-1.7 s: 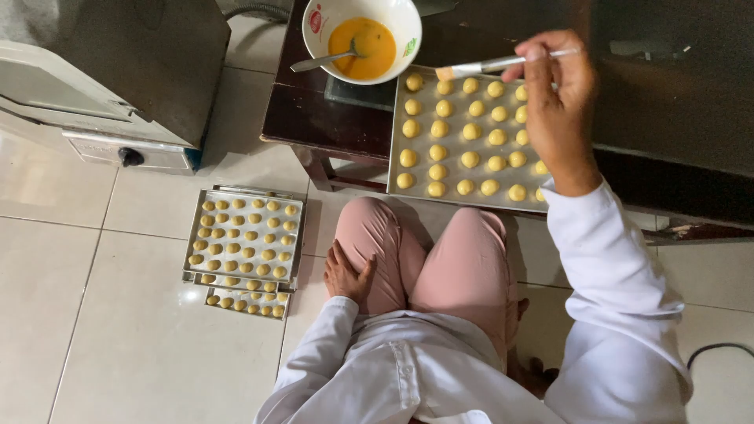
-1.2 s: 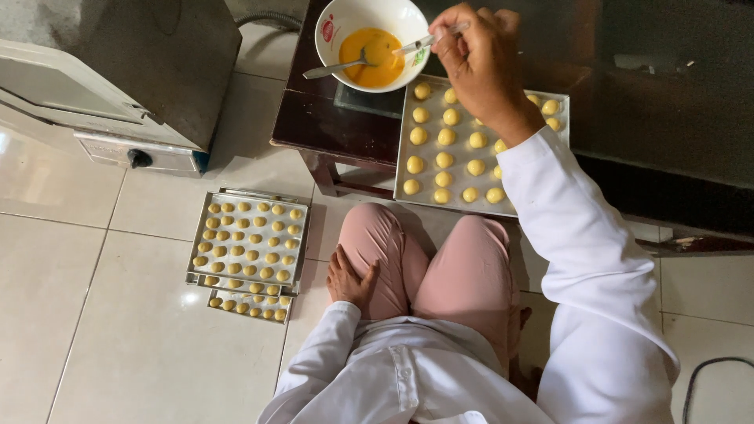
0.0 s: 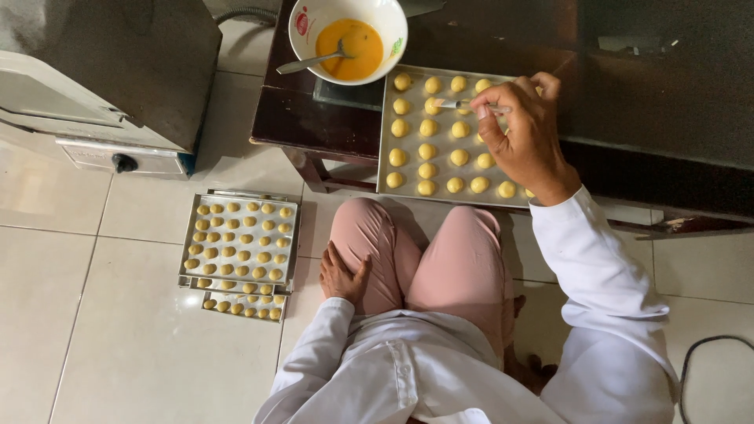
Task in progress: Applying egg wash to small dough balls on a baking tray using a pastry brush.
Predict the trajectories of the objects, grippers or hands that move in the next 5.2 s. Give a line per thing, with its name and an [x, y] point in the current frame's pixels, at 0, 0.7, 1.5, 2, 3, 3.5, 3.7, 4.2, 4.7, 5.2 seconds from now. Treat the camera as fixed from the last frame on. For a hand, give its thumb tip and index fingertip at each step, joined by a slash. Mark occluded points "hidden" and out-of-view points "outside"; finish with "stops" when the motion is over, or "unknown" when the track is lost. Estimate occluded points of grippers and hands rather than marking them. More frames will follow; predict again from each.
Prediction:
pastry brush with clear handle: [474, 106] [475, 110] [475, 73] [482, 73] [495, 79] [510, 76] [506, 78] [507, 92] [502, 90] [512, 114]
right hand: [480, 107]/[476, 105] [486, 113]/[478, 111] [484, 77]/[476, 72] [496, 79]/[486, 72] [510, 75]/[501, 75] [525, 77]/[517, 71] [516, 79]/[509, 75] [518, 93]/[513, 90] [513, 90]/[507, 85] [521, 112]/[517, 113]

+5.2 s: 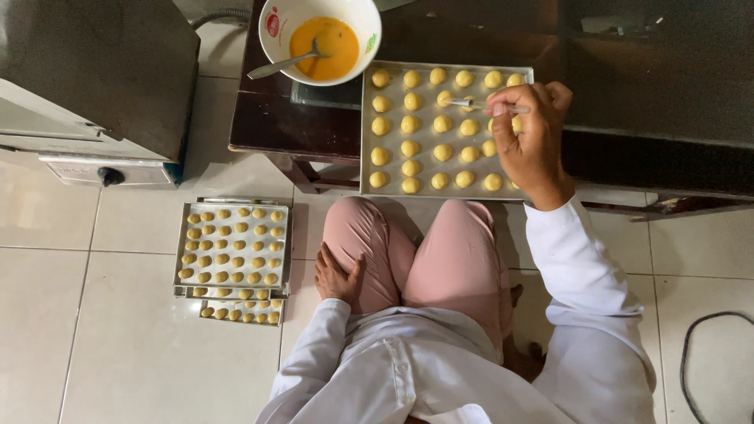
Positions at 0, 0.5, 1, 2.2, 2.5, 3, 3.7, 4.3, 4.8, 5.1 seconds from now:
pastry brush with clear handle: [487, 106] [486, 105] [478, 65] [369, 39] [389, 44] [476, 95] [476, 137] [475, 139] [481, 149] [480, 166]
left hand: [365, 258]/[322, 244] [365, 259]/[323, 244] [363, 258]/[322, 245] [345, 183]/[366, 174] [340, 183]/[356, 180] [343, 187]/[363, 177] [344, 190]/[354, 175] [345, 191]/[353, 177] stops
right hand: [495, 103]/[492, 105] [496, 104]/[492, 105] [492, 62]/[492, 59] [373, 27]/[375, 28] [396, 38]/[393, 39] [493, 85]/[491, 87] [486, 143]/[481, 141] [487, 144]/[480, 140] [494, 153]/[488, 149] [493, 174]/[486, 169]

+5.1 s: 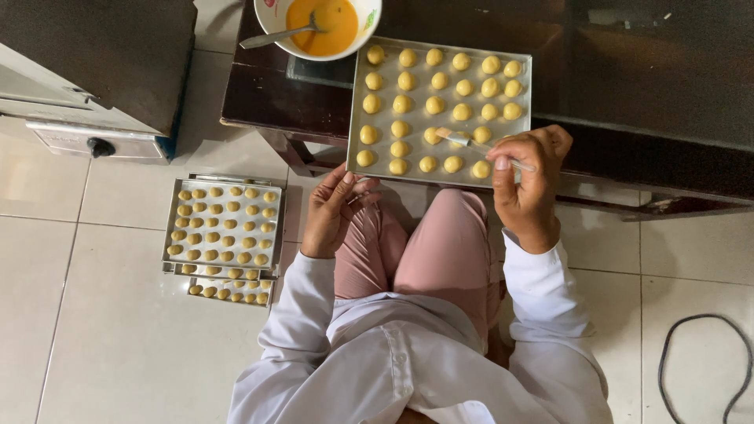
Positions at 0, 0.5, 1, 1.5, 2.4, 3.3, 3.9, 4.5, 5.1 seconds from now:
pastry brush with clear handle: [484, 150] [482, 150] [481, 144] [484, 150] [479, 86] [413, 7] [471, 134] [488, 186] [518, 187]
right hand: [498, 159]/[490, 154] [495, 160]/[487, 155] [497, 152]/[489, 149] [498, 155]/[490, 155] [503, 84]/[497, 78] outside [511, 115]/[503, 116] [504, 199]/[496, 192] [538, 204]/[525, 196]

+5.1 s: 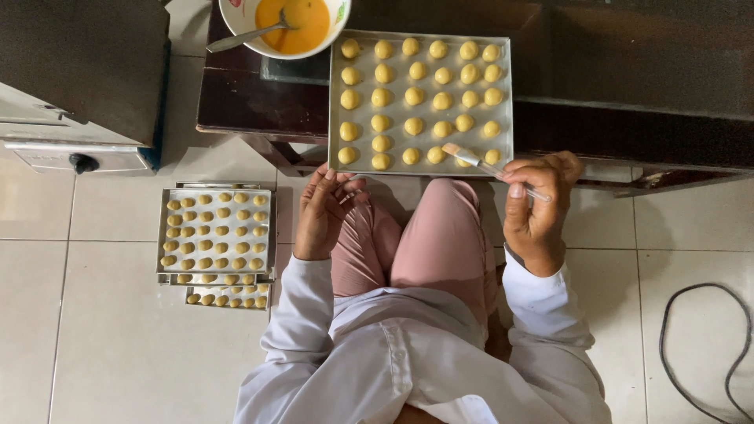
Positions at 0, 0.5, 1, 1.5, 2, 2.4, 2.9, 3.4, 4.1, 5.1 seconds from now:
pastry brush with clear handle: [495, 172] [485, 175] [485, 167] [483, 169] [482, 170] [495, 167] [493, 138] [495, 138] [493, 134] [485, 132]
right hand: [515, 187]/[504, 180] [500, 186]/[490, 182] [499, 174]/[490, 170] [494, 172]/[488, 170] [494, 174]/[487, 173] [511, 174]/[502, 170] [509, 143]/[502, 140] [509, 143]/[503, 141] [507, 134]/[501, 136] [502, 134]/[498, 133]

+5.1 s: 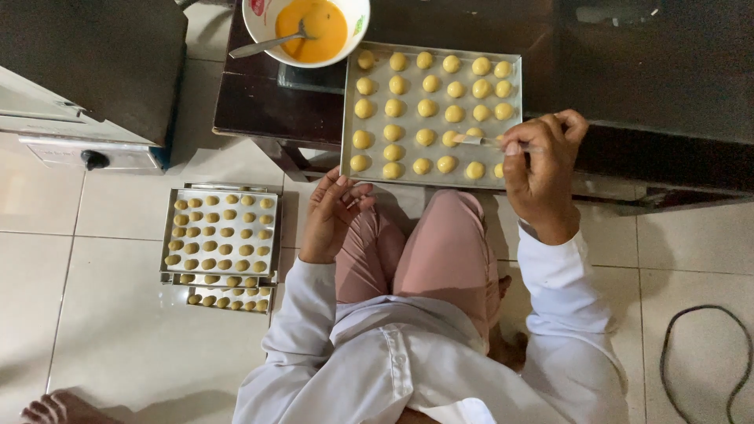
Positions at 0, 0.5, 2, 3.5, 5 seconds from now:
pastry brush with clear handle: [495, 143] [405, 34] [493, 119] [501, 100] [495, 78]
left hand: [340, 181]/[344, 169] [342, 182]/[349, 168] [336, 179]/[341, 167] [358, 237]/[329, 227] [364, 236]/[334, 213]
right hand: [512, 145]/[508, 145] [417, 32]/[414, 24] [505, 124]/[497, 120] [518, 98]/[508, 100] [506, 71]/[500, 78]

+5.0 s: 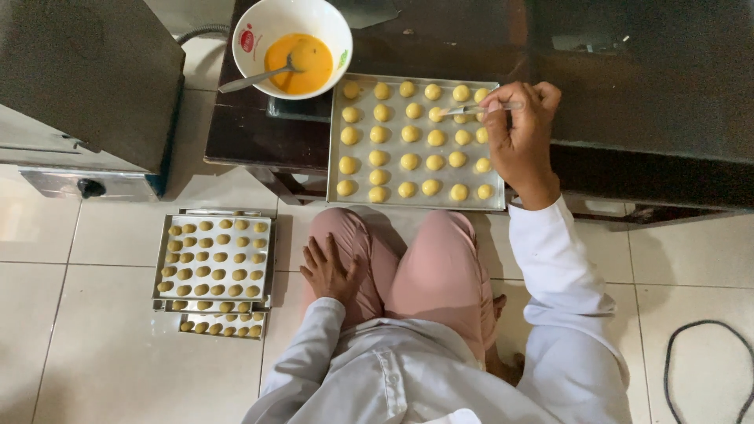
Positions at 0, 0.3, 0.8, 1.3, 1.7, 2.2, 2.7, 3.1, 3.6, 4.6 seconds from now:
pastry brush with clear handle: [479, 108] [469, 88] [469, 89] [475, 86] [472, 84] [466, 36] [338, 36] [386, 34] [513, 62] [497, 90]
right hand: [489, 102]/[484, 108] [478, 85]/[470, 85] [480, 86]/[471, 89] [489, 84]/[480, 84] [486, 81]/[475, 79] [492, 22]/[485, 17] [339, 18]/[343, 22] [405, 10]/[406, 12] [530, 51]/[524, 51] [512, 83]/[502, 89]

